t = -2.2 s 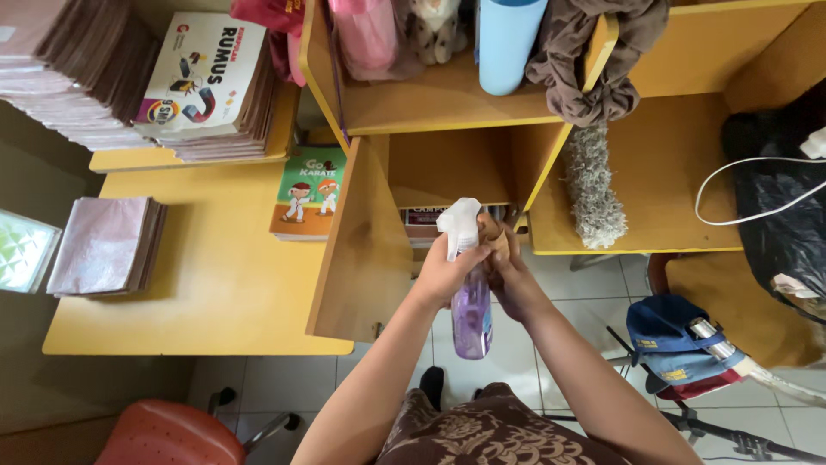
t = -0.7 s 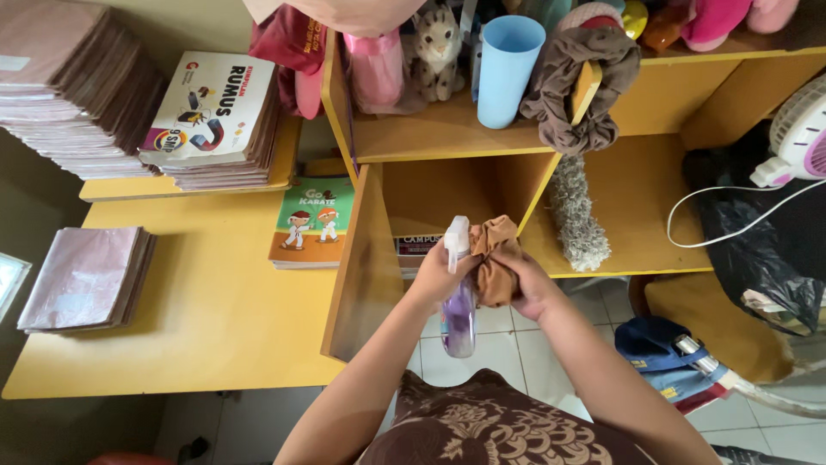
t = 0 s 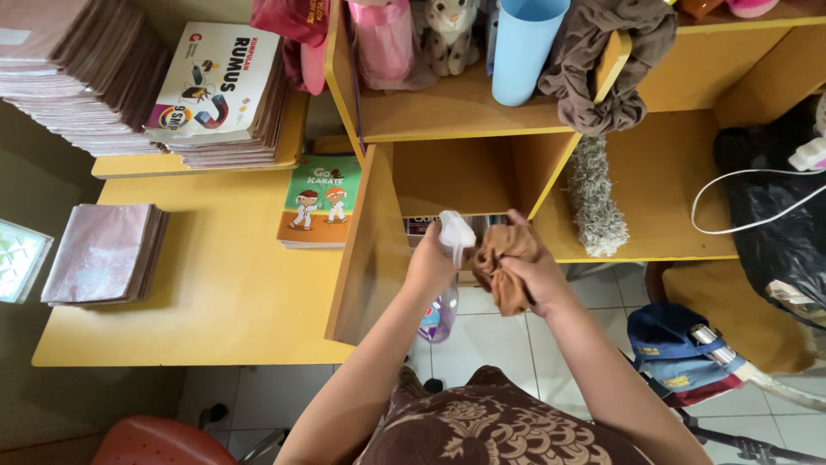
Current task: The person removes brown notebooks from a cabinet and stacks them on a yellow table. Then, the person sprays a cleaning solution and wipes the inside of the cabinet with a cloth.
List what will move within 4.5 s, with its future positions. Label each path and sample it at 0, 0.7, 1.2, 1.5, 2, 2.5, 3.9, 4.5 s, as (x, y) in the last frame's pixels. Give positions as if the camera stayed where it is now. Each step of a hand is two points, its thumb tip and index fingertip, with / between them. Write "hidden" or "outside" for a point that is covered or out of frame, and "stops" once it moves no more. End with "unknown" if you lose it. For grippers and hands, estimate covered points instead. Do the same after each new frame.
purple spray bottle: (444, 282) (455, 278) (435, 263) (438, 254) (436, 242) (435, 237) (424, 230) (418, 229)
brown cleaning cloth: (505, 264) (506, 256) (493, 245) (475, 224) (467, 204) (472, 198) (473, 162) (470, 166)
left hand: (466, 251)/(449, 224) (469, 267)/(460, 235) (442, 232)/(436, 207) (447, 216)/(439, 195) (445, 200)/(444, 211) (450, 199)/(448, 201) (428, 189)/(425, 193) (416, 188)/(417, 183)
right hand: (504, 264)/(511, 216) (507, 247)/(514, 235) (489, 239)/(506, 226) (461, 225)/(483, 202) (456, 216)/(475, 193) (460, 204)/(479, 194) (460, 167)/(480, 153) (445, 169)/(453, 159)

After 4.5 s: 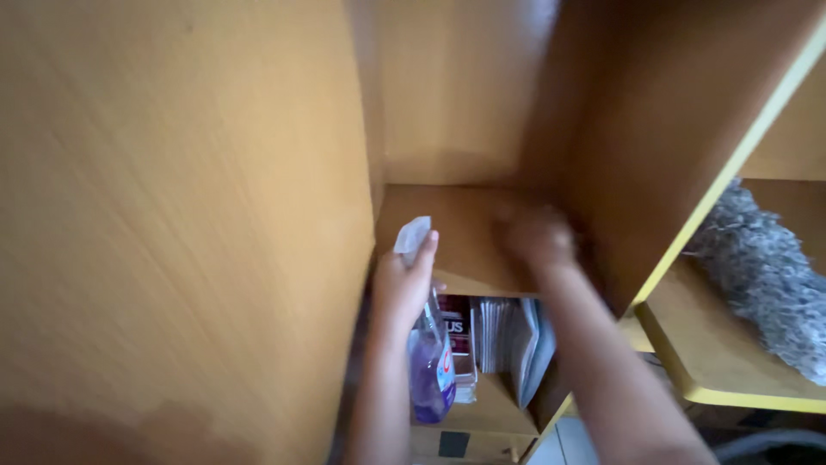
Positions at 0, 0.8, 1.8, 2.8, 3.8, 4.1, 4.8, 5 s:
purple spray bottle: (430, 333) (431, 320) (443, 342) (431, 342) (436, 307) (467, 269) (443, 271) (449, 270)
brown cleaning cloth: (532, 229) (468, 241) (470, 253) (462, 257) (477, 201) (534, 225) (550, 260) (549, 242)
left hand: (433, 235)/(433, 236) (440, 226)/(433, 226) (444, 241)/(430, 240) (444, 243)/(434, 254) (451, 202)/(445, 224) (490, 162)/(479, 182) (474, 177)/(465, 201) (483, 181)/(466, 210)
right hand: (485, 231)/(498, 219) (438, 256)/(453, 234) (434, 273)/(440, 250) (436, 282)/(440, 247) (461, 198)/(469, 182) (503, 224)/(520, 208) (519, 253)/(542, 246) (532, 238)/(551, 229)

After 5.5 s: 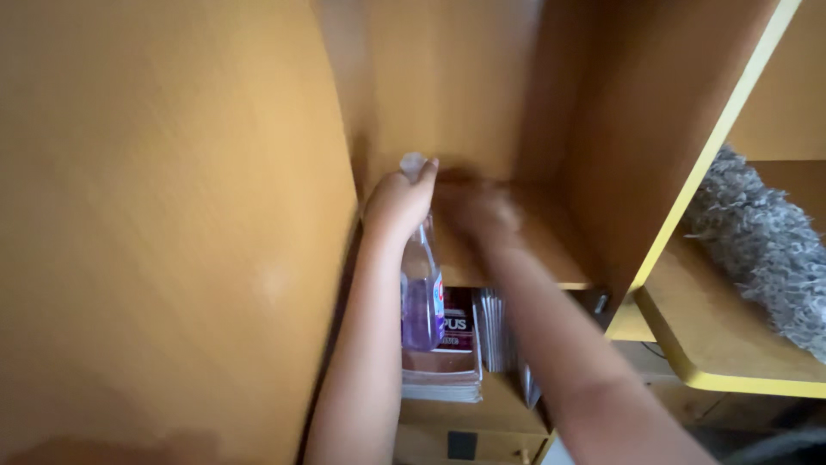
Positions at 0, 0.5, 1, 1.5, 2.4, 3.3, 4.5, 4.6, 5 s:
purple spray bottle: (419, 267) (414, 279) (411, 303) (437, 319) (422, 288) (420, 282) (442, 285) (451, 285) (456, 274)
brown cleaning cloth: (474, 204) (526, 202) (430, 216) (539, 237) (421, 181) (415, 179) (502, 219) (509, 218) (517, 214)
left hand: (434, 161)/(427, 207) (429, 169)/(416, 220) (424, 189)/(399, 219) (449, 205)/(427, 243) (423, 183)/(407, 209) (420, 180)/(406, 207) (461, 181)/(452, 222) (468, 177)/(460, 219) (477, 179)/(471, 213)
right hand: (443, 215)/(456, 196) (495, 196)/(502, 192) (390, 223)/(402, 207) (510, 232)/(517, 226) (390, 188)/(396, 180) (385, 191)/(390, 182) (461, 227)/(469, 207) (468, 233)/(476, 211) (475, 207)/(479, 189)

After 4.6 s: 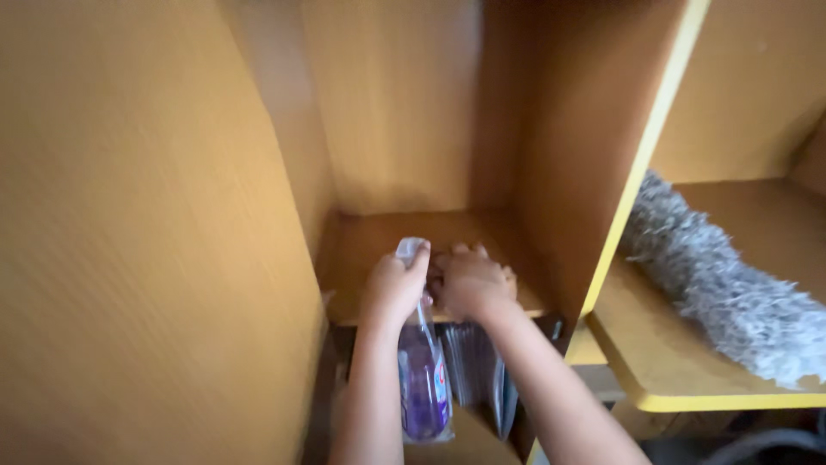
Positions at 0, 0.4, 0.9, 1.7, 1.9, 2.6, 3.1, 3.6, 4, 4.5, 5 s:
purple spray bottle: (421, 351) (427, 336) (422, 296) (427, 278) (433, 273) (457, 268) (486, 273) (497, 288) (500, 294) (504, 289) (468, 254)
brown cleaning cloth: (472, 275) (481, 268) (488, 246) (512, 246) (502, 253) (526, 270) (588, 246) (613, 273) (614, 259) (608, 286) (604, 130)
left hand: (427, 242)/(425, 282) (437, 240)/(436, 271) (435, 195)/(436, 213) (438, 190)/(440, 213) (442, 195)/(447, 211) (469, 162)/(483, 169) (500, 149)/(523, 149) (496, 163)/(530, 176) (496, 172)/(529, 179) (505, 161)/(540, 173) (447, 139)/(476, 140)
right hand: (434, 294)/(440, 269) (439, 265)/(442, 246) (455, 249)/(459, 232) (476, 240)/(489, 229) (461, 258)/(468, 245) (493, 259)/(498, 252) (541, 247)/(542, 228) (565, 271)/(575, 247) (561, 253)/(570, 236) (554, 285)/(565, 266) (548, 149)/(553, 112)

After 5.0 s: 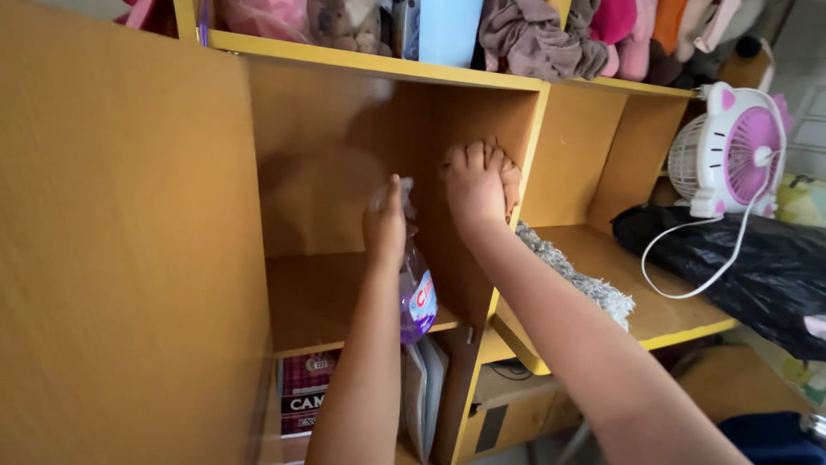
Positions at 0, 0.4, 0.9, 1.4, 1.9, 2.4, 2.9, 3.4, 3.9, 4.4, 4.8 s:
purple spray bottle: (412, 269) (404, 272) (394, 269) (390, 254) (388, 259) (396, 240) (391, 248) (387, 252) (385, 244) (383, 251) (380, 256)
brown cleaning cloth: (490, 177) (467, 194) (454, 205) (464, 193) (462, 186) (461, 152) (447, 195) (441, 233) (442, 164) (425, 212) (441, 181)
left hand: (394, 179)/(409, 183) (391, 178)/(403, 188) (392, 182)/(396, 193) (388, 178)/(389, 182) (388, 185)/(390, 181) (386, 179)/(393, 175) (392, 178)/(392, 175) (386, 186)/(387, 194) (382, 187)/(383, 181) (386, 194)/(383, 186) (382, 202)/(383, 197)
right hand: (457, 190)/(457, 166) (446, 202)/(451, 178) (431, 219)/(433, 201) (435, 209)/(438, 192) (430, 203)/(433, 189) (437, 175)/(437, 156) (424, 206)/(427, 193) (416, 249)/(422, 234) (418, 174)/(422, 154) (402, 236)/(407, 213) (418, 193)/(420, 176)

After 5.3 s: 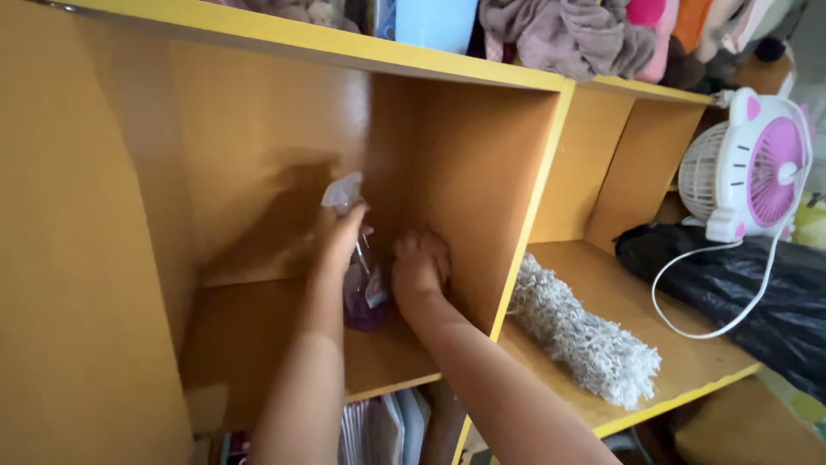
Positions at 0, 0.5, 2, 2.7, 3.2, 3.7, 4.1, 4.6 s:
purple spray bottle: (360, 258) (318, 263) (278, 210) (259, 207) (257, 207) (242, 202) (215, 189) (201, 180)
brown cleaning cloth: (427, 257) (389, 262) (340, 133) (300, 146) (304, 132) (308, 114) (311, 147) (209, 62)
left hand: (362, 206)/(360, 197) (321, 202)/(313, 189) (276, 149)/(266, 160) (247, 144)/(229, 155) (246, 144)/(225, 150) (231, 139)/(204, 144) (201, 117)/(173, 125) (187, 114)/(157, 128)
right hand: (404, 277)/(410, 261) (364, 262)/(370, 245) (323, 151)/(357, 122) (285, 160)/(299, 128) (295, 151)/(298, 109) (289, 130)/(307, 93) (292, 160)/(316, 133) (183, 96)/(183, 40)

